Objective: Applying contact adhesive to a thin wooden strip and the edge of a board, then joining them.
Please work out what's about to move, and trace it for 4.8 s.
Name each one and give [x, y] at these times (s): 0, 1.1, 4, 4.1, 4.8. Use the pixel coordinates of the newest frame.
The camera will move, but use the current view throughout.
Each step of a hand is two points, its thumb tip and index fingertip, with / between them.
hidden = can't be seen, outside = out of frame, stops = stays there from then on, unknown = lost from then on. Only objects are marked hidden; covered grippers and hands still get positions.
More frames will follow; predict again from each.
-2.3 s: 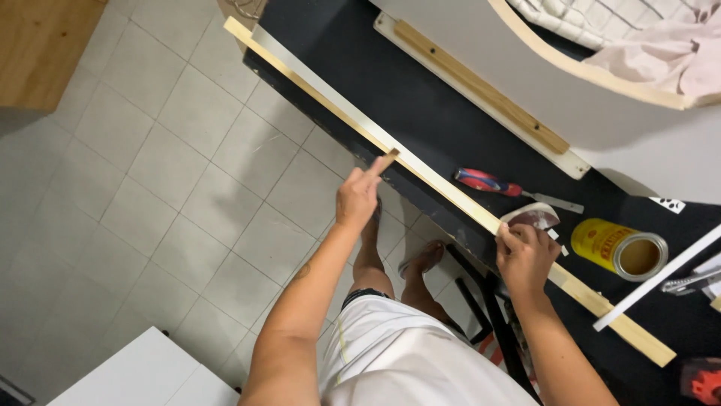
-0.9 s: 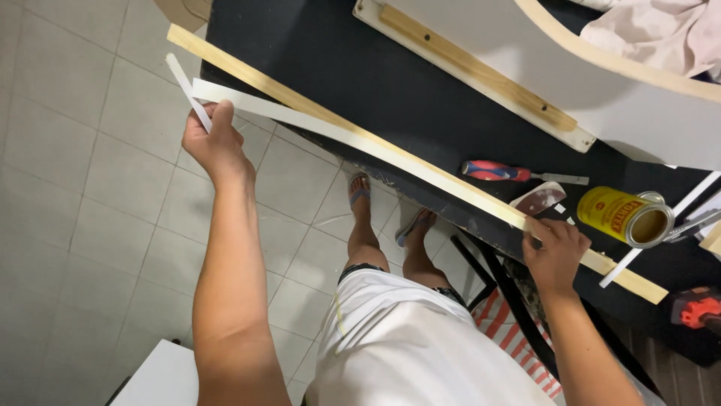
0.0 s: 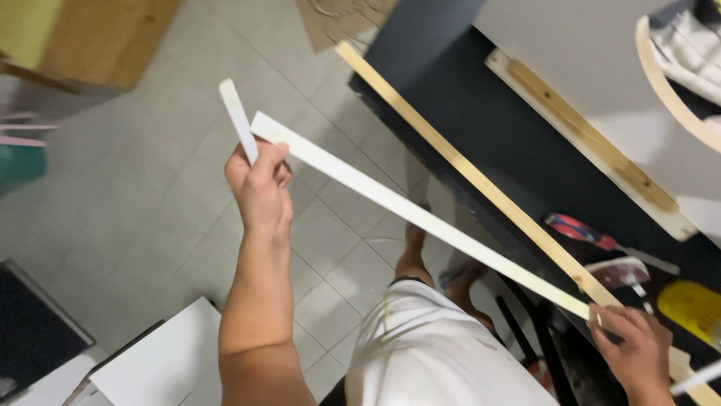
long white edge banding strip: [428, 223] [408, 251] [475, 178] [524, 207] [511, 208]
short glue spreader stick: [239, 118] [189, 195] hidden hidden outside
left hand: [282, 146]/[265, 165] [226, 205]/[230, 233] unknown
right hand: [595, 324]/[592, 310] [580, 329]/[577, 311] [582, 294]/[595, 278] [581, 300]/[595, 281] [573, 285]/[574, 280]

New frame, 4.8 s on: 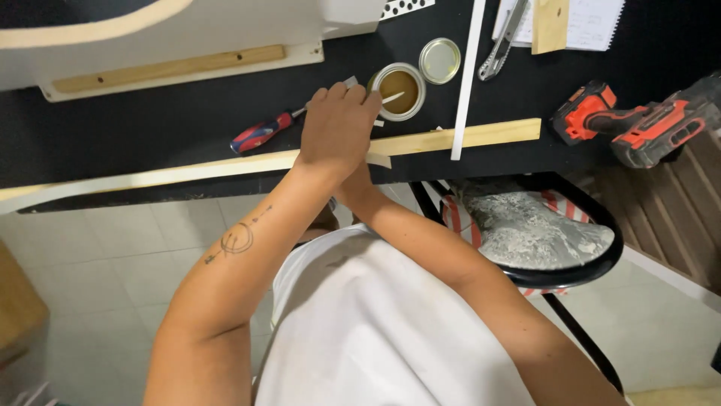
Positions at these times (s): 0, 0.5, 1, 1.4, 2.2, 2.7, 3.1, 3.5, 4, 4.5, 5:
long white edge banding strip: [197, 171] [183, 176] [179, 179] [207, 166] [179, 181] [180, 182] [205, 176] [218, 168] [189, 184] stops
short glue spreader stick: [383, 101] [382, 105] [364, 108] [370, 101] [373, 108] [408, 119] [209, 180] [94, 221] [52, 220] [68, 208] [73, 207]
left hand: [367, 110]/[370, 108] [367, 115]/[376, 104] [361, 121]/[364, 109] [364, 111]/[365, 92] [376, 124]/[373, 98] [382, 136]/[391, 107] [210, 200]/[202, 175] [99, 233]/[116, 240] [56, 232]/[51, 224] [74, 221]/[62, 211] [88, 220]/[61, 209]
right hand: [329, 158]/[326, 155] [322, 158]/[319, 156] [315, 161]/[313, 159] [310, 171]/[308, 171] [316, 155]/[314, 148] [328, 146]/[324, 140] [324, 162]/[316, 156] [323, 164]/[303, 146] [154, 200]/[124, 187] [154, 188]/[134, 176] [152, 188]/[135, 177]

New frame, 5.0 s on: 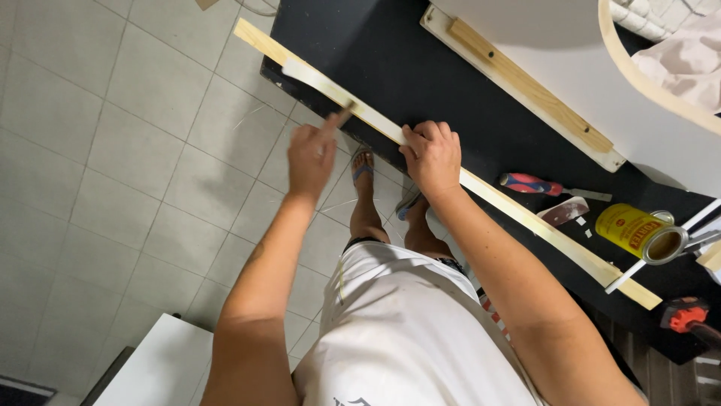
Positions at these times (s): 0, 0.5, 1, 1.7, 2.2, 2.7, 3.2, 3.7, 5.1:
long white edge banding strip: [464, 179] [465, 177] [465, 177] [465, 176] [466, 177] [466, 177] [466, 177] [465, 176] [449, 164]
short glue spreader stick: [341, 117] [327, 108] [345, 119] [371, 133] [327, 102] [303, 87] [334, 112] [318, 93] [376, 138]
left hand: [333, 135]/[337, 113] [316, 123]/[320, 105] [339, 138]/[340, 115] [362, 148]/[369, 129] [319, 119]/[324, 96] [299, 106]/[299, 89] [327, 129]/[327, 110] [315, 109]/[315, 87] [365, 153]/[371, 134]
right hand: [403, 150]/[404, 131] [405, 149]/[405, 129] [405, 149]/[405, 130] [405, 148]/[405, 129] [405, 148]/[405, 129] [404, 149]/[406, 131] [404, 149]/[405, 130] [405, 148]/[406, 131] [456, 178]/[457, 164]

